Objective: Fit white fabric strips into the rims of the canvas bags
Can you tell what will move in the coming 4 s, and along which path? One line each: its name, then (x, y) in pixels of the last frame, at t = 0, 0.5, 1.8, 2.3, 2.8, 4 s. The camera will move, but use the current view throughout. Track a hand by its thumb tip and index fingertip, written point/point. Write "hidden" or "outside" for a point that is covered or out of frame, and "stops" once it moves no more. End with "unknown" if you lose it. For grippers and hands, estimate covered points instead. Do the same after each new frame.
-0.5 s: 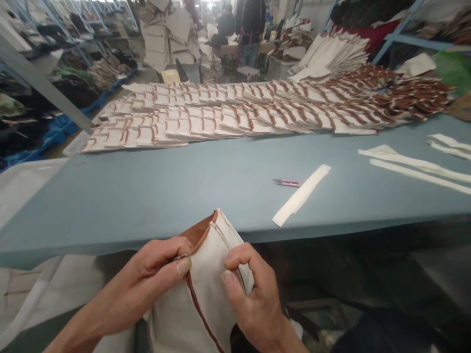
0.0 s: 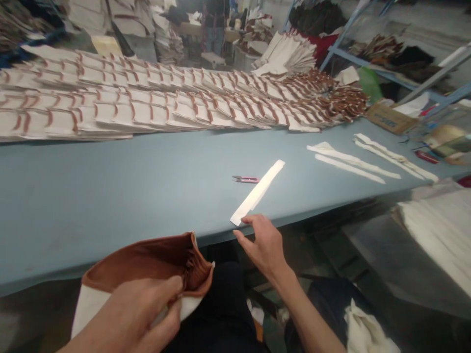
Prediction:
cream canvas bag with brown lining: (159, 297) (177, 271) (187, 249) (183, 241) (183, 241) (132, 322)
white fabric strip: (258, 192) (260, 190) (271, 172) (281, 149) (287, 124) (149, 251)
right hand: (239, 231)/(241, 225) (241, 219)/(242, 225) (292, 137)/(294, 138) (297, 113)/(303, 111) (293, 85)/(292, 86) (108, 225)/(145, 238)

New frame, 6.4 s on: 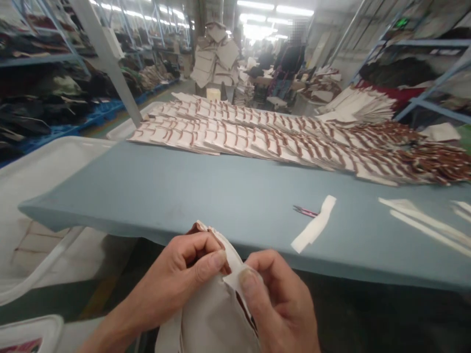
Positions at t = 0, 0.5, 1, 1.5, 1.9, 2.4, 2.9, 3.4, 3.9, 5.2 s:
cream canvas bag with brown lining: (212, 312) (224, 324) (222, 326) (222, 329) (222, 330) (219, 333) (226, 332) (231, 319) (222, 315) (196, 329)
white fabric strip: (237, 278) (242, 285) (241, 283) (239, 275) (238, 276) (235, 276) (245, 277) (248, 272) (236, 278) (220, 298)
left hand: (226, 254)/(214, 277) (238, 260)/(223, 291) (230, 253)/(236, 287) (227, 246)/(234, 287) (227, 250)/(229, 287) (227, 253)/(224, 283) (233, 272)/(233, 276) (231, 268)/(235, 282) (224, 266)/(230, 277) (221, 267)/(214, 283)
right hand: (242, 269)/(239, 284) (245, 277)/(247, 296) (249, 277)/(251, 298) (246, 273)/(247, 286) (245, 274)/(245, 288) (243, 274)/(243, 286) (245, 269)/(244, 278) (242, 262)/(244, 274) (236, 262)/(239, 274) (219, 279)/(226, 294)

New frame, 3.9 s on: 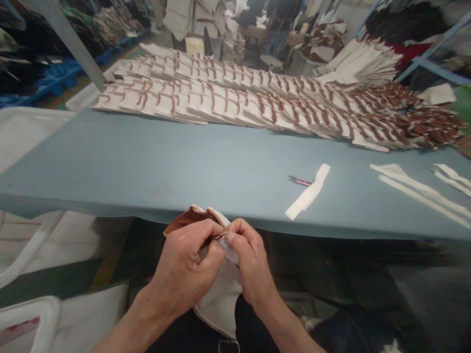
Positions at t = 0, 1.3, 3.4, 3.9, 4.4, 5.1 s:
cream canvas bag with brown lining: (217, 284) (195, 300) (231, 300) (234, 291) (234, 288) (229, 289)
white fabric strip: (230, 251) (213, 271) (225, 313) (232, 304) (240, 299) (236, 309)
left hand: (216, 240)/(223, 251) (213, 241)/(207, 257) (218, 253)/(221, 266) unknown
right hand: (228, 236)/(232, 246) (211, 253)/(220, 266) (211, 290)/(247, 263) (244, 222)/(238, 267) (235, 253)/(251, 257) (245, 265)/(246, 279)

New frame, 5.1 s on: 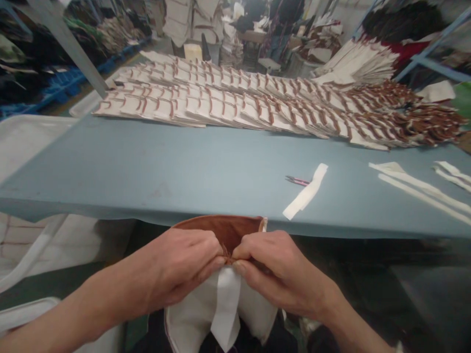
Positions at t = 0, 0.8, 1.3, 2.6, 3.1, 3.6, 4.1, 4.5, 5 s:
cream canvas bag with brown lining: (221, 286) (219, 278) (213, 282) (232, 314) (235, 306) (233, 299) (235, 287) (223, 251) (226, 247)
white fabric strip: (227, 306) (221, 296) (214, 281) hidden hidden hidden hidden hidden hidden
left hand: (221, 256)/(203, 278) (228, 265)/(207, 274) (215, 246)/(189, 254) (218, 269)/(206, 269) (218, 254)/(202, 270) (222, 259)/(209, 275) (224, 235)/(203, 252) (220, 221)/(208, 246) (233, 223)/(227, 246)
right hand: (236, 263)/(238, 276) (242, 264)/(232, 273) (240, 248)/(239, 256) (226, 257)/(242, 266) (230, 253)/(235, 260) (237, 245)/(234, 266) (235, 226)/(232, 238) (235, 237)/(235, 229) (235, 233)/(235, 232)

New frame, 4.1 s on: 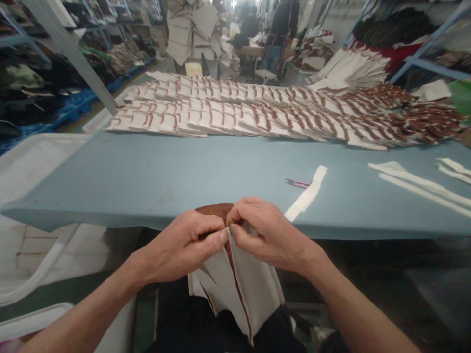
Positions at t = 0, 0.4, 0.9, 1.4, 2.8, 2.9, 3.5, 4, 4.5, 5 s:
cream canvas bag with brown lining: (234, 275) (224, 245) (227, 243) (233, 241) (280, 237) stops
white fabric strip: (308, 195) (308, 195) (308, 195) (308, 195) (319, 189) (319, 189) (320, 179) (324, 168) (363, 136) (305, 164)
left hand: (226, 234)/(207, 249) (221, 221)/(212, 244) (233, 222)/(229, 244) (242, 226)/(237, 239) (286, 223)/(291, 214) (285, 223)/(290, 216) (284, 223)/(289, 216) (277, 224)/(287, 219) (276, 225)/(289, 219) (290, 218)/(293, 221)
right hand: (235, 226)/(233, 236) (236, 236)/(235, 229) (236, 232)/(236, 232) (234, 239)/(239, 236) (304, 208)/(301, 213) (307, 205)/(304, 211) (332, 161)/(332, 161) (347, 135)/(350, 136) (379, 108)/(383, 110) (306, 136)/(309, 143)

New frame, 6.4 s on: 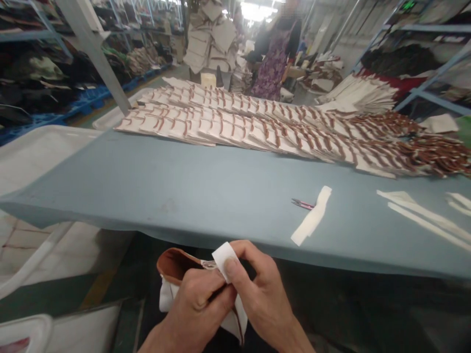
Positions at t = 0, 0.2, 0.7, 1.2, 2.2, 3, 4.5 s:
cream canvas bag with brown lining: (195, 289) (198, 289) (205, 281) (194, 289) (212, 290) (209, 286) (198, 275)
white fabric strip: (224, 259) (228, 260) (238, 261) (218, 277) (238, 306) (230, 285) (225, 290)
left hand: (234, 278)/(229, 307) (238, 277)/(232, 305) (200, 236)/(199, 276) (202, 285)/(191, 301) (226, 269)/(217, 300) (225, 266)/(203, 294) (213, 288)/(222, 298)
right hand: (227, 258)/(222, 268) (230, 254)/(225, 268) (240, 252)/(242, 272) (218, 269)/(222, 289) (232, 295)/(241, 310) (228, 279)/(234, 292) (222, 275)/(230, 293)

